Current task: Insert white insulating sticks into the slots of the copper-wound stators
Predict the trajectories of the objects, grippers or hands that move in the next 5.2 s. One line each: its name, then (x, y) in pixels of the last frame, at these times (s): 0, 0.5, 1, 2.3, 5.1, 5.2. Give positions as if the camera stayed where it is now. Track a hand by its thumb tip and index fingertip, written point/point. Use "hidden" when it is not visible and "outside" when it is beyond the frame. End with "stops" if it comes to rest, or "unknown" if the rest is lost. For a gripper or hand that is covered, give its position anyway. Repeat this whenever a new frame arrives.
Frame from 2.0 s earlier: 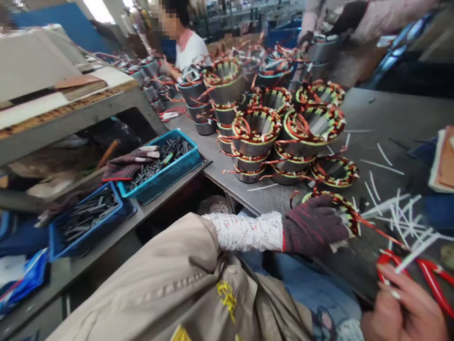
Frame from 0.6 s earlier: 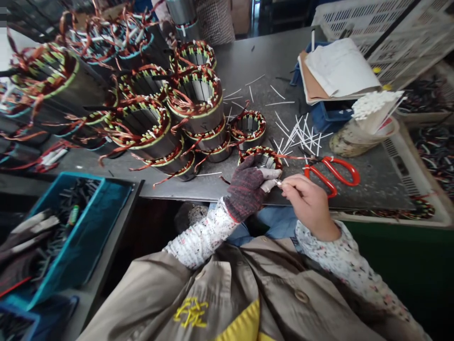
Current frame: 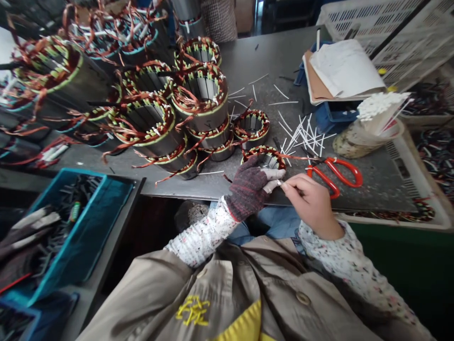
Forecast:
white insulating stick: (281, 184) (278, 183) (279, 183) hidden (300, 179) (279, 190)
left hand: (278, 180)/(285, 174) (278, 182)/(284, 176) (278, 185)/(284, 178) (285, 191)/(283, 188) (284, 192)/(274, 180) (284, 194)/(275, 181)
right hand: (284, 183)/(283, 193) (283, 183)/(282, 192) (274, 182)/(283, 196) (303, 154)/(310, 171) (317, 193)/(317, 192) (302, 196)/(301, 195)

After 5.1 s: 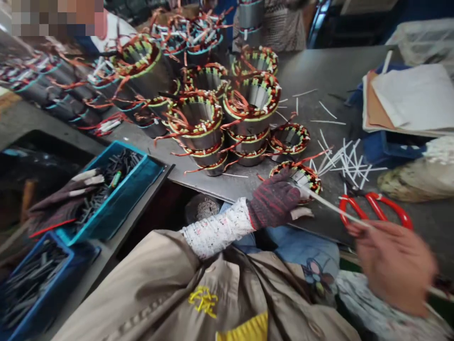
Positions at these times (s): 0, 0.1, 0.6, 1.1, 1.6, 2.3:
white insulating stick: (333, 207) (304, 211) hidden hidden hidden (320, 220)
left hand: (311, 215)/(301, 199) (311, 216)/(302, 200) (301, 205)/(308, 201) (298, 203)/(311, 199) (299, 203)/(314, 198) (305, 205)/(315, 178)
right hand: (353, 227)/(351, 226) (333, 225)/(329, 223) (295, 217)/(296, 209) (286, 214)/(289, 212) (290, 213)/(283, 214) (329, 231)/(331, 251)

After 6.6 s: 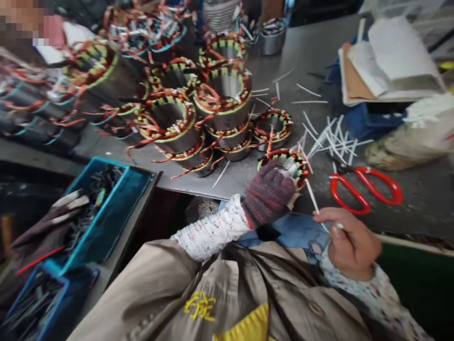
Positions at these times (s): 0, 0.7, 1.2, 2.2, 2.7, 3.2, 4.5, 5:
copper-wound stator: (285, 171) (288, 172) (286, 171) (287, 173) (289, 174) (291, 176) (286, 174) (279, 160)
white insulating stick: (314, 202) (317, 200) (303, 199) (296, 195) hidden hidden hidden hidden
red-handled scissors: (360, 185) (360, 185) (360, 185) (360, 185) hidden hidden (342, 211) (346, 187)
left hand: (300, 193)/(294, 185) (299, 195)/(302, 166) (297, 195)/(304, 164) (298, 197)/(303, 189) unknown
right hand: (327, 226)/(323, 232) (331, 208)/(321, 219) (309, 192)/(302, 201) (302, 198)/(308, 214) unknown

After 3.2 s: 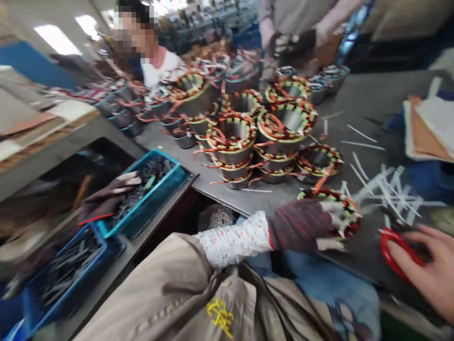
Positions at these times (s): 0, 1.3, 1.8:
copper-wound stator: (332, 214) (326, 211) (322, 195)
red-handled scissors: hidden (392, 275) (396, 248)
left hand: (346, 247)/(338, 230) (327, 247)/(320, 227) (310, 212)/(313, 195)

